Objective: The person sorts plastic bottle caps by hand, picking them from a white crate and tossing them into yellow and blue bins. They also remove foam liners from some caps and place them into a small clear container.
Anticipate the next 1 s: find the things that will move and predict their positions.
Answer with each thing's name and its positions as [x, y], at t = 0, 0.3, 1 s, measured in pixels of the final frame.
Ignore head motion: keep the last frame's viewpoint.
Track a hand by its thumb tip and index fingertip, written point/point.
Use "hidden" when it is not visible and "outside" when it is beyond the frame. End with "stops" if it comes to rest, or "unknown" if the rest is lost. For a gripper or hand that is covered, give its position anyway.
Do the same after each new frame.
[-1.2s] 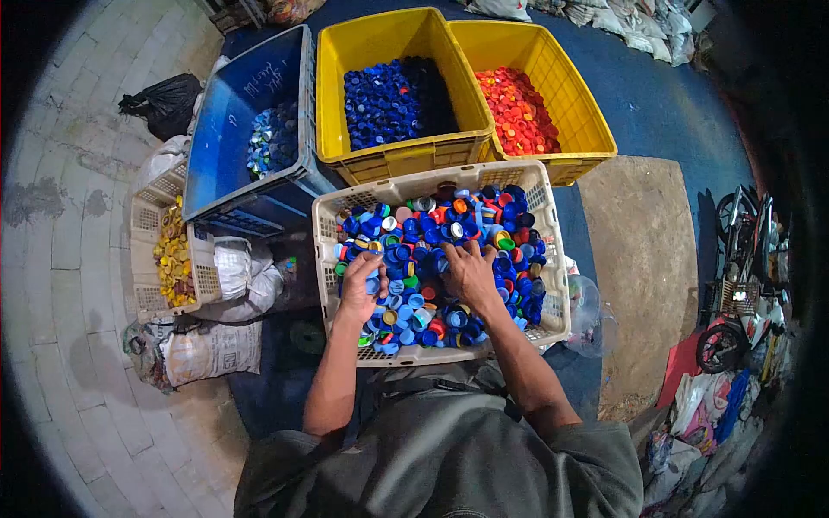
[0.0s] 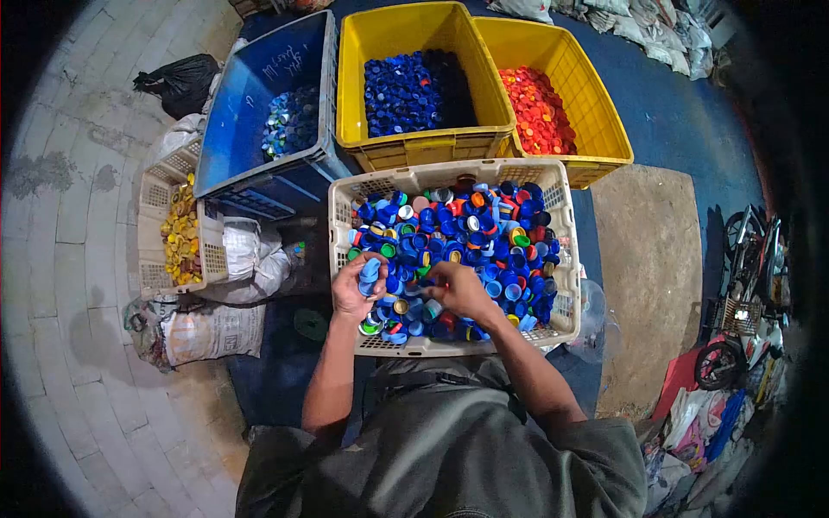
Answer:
handful of light blue bottle caps: [370, 275] [371, 288] [492, 268]
left hand: [360, 263]/[380, 260] [366, 263]/[378, 273] [428, 296]/[427, 287]
right hand: [429, 288]/[432, 280] [424, 292]/[422, 288] [502, 256]/[489, 247]

